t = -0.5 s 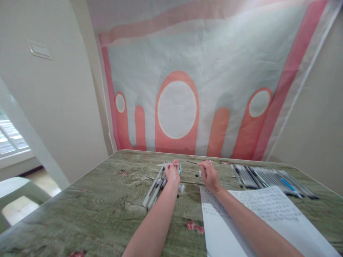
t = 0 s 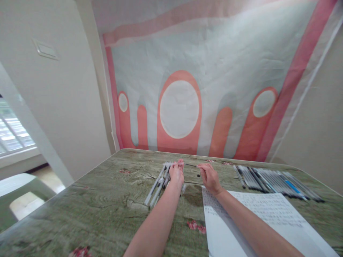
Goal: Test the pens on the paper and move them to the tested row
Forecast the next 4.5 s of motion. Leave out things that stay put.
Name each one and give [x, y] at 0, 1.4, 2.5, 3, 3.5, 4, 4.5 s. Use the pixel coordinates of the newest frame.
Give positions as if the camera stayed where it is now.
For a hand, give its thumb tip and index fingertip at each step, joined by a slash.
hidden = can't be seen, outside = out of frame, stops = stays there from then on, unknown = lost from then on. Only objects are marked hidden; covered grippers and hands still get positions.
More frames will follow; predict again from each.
translucent gray pen with black end: hidden [185, 162] [189, 165] [190, 165] [188, 165] [189, 165] [193, 166]
left hand: [178, 162]/[177, 162] [185, 161]/[186, 162] [193, 165]/[193, 165] [193, 165]/[192, 165] [192, 164]/[192, 165] [193, 164]/[193, 165] [196, 166]/[194, 165]
right hand: [202, 171]/[198, 168] [197, 174]/[197, 173] [203, 165]/[201, 164] [203, 165]/[201, 164] [202, 166]/[200, 164] [202, 166]/[200, 166] [204, 165]/[203, 174]

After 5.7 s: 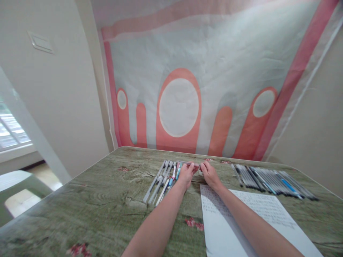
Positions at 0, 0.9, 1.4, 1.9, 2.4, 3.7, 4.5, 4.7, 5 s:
translucent gray pen with black end: [195, 166] [195, 166] [195, 166] [195, 166] [198, 165] [278, 207] [277, 209] stops
left hand: [194, 164]/[193, 164] [193, 164]/[193, 165] [194, 164]/[193, 165] [193, 164]/[192, 164] [198, 165]/[199, 165] [212, 191]/[212, 185] [217, 196]/[214, 188] stops
right hand: [202, 165]/[201, 169] [201, 165]/[201, 169] [202, 165]/[202, 171] [201, 165]/[202, 172] [199, 167]/[197, 158] [260, 202]/[261, 205] [261, 208]/[266, 214] stops

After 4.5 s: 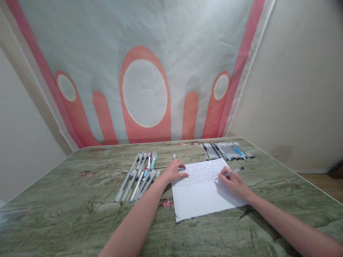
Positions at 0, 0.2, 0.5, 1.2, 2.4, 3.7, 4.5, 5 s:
translucent gray pen with black end: [230, 173] [229, 174] [229, 174] [230, 174] [189, 151] [192, 150] [187, 150] [188, 149]
left hand: [188, 176]/[185, 170] [188, 176]/[186, 170] [188, 176]/[186, 170] [188, 176]/[186, 170] [186, 175]/[184, 170] [175, 157]/[176, 161] stops
right hand: [220, 175]/[223, 179] [219, 176]/[222, 179] [220, 176]/[222, 180] [220, 176]/[223, 180] [183, 148]/[183, 150] [184, 149]/[184, 150] [180, 152]/[182, 154] [180, 152]/[182, 155]

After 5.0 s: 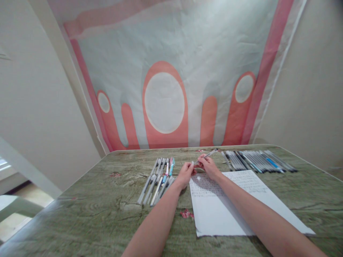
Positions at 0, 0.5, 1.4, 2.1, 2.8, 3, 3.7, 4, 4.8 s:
translucent gray pen with black end: [207, 156] [207, 156] [206, 156] [207, 156] [195, 171] [196, 171] [193, 168] [202, 165] [200, 164]
clear pen cap: [192, 163] [192, 163] [192, 164] [192, 163] hidden hidden hidden [183, 162] [187, 162]
left hand: [194, 164]/[194, 167] [194, 164]/[194, 167] [194, 165]/[194, 167] [193, 164]/[193, 166] [187, 163]/[186, 161] stops
right hand: [199, 159]/[201, 161] [199, 159]/[201, 161] [198, 160]/[200, 161] [198, 159]/[199, 161] [195, 168]/[189, 163] [198, 168]/[190, 164] [193, 166]/[188, 159] [196, 162]/[193, 163] [194, 164]/[193, 164]

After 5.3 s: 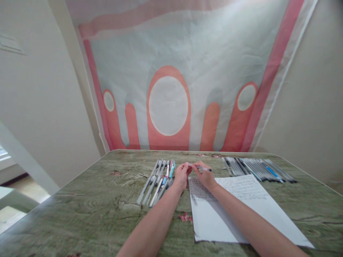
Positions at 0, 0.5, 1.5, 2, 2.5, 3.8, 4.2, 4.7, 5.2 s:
translucent gray pen with black end: [199, 167] [197, 172] [224, 160] hidden hidden hidden hidden hidden hidden
white sheet of paper with handwriting: [236, 208] [236, 208] [236, 208] [236, 208] [236, 208] [222, 203] [229, 213] stops
white and teal pen: [172, 169] [172, 169] [172, 169] [172, 169] [172, 169] [181, 169] [182, 169] [184, 166] [202, 167]
left hand: [188, 164]/[189, 164] [187, 164]/[183, 162] [193, 168]/[187, 163] [192, 171]/[191, 168] [173, 162]/[171, 167] [177, 171]/[177, 168] [178, 172]/[179, 169] [182, 170]/[184, 168] [198, 173]/[198, 169]
right hand: [194, 167]/[193, 168] [196, 168]/[196, 171] [229, 164]/[227, 164] [218, 163]/[220, 164] [211, 167]/[213, 168] [192, 167]/[189, 168] [199, 167]/[197, 166] [204, 168]/[203, 166] [206, 162]/[204, 164]

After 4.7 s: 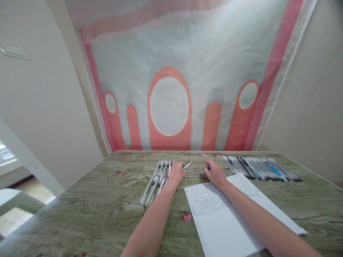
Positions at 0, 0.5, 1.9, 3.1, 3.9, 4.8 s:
white and teal pen: [186, 166] [204, 166] [198, 166] stops
left hand: [184, 170]/[186, 168] [201, 172]/[200, 169] [195, 171]/[196, 168] stops
right hand: [206, 167]/[205, 165] [208, 161]/[206, 164] [213, 162]/[208, 157] [203, 168]/[199, 166] [204, 165]/[208, 152] [205, 165]/[203, 167]

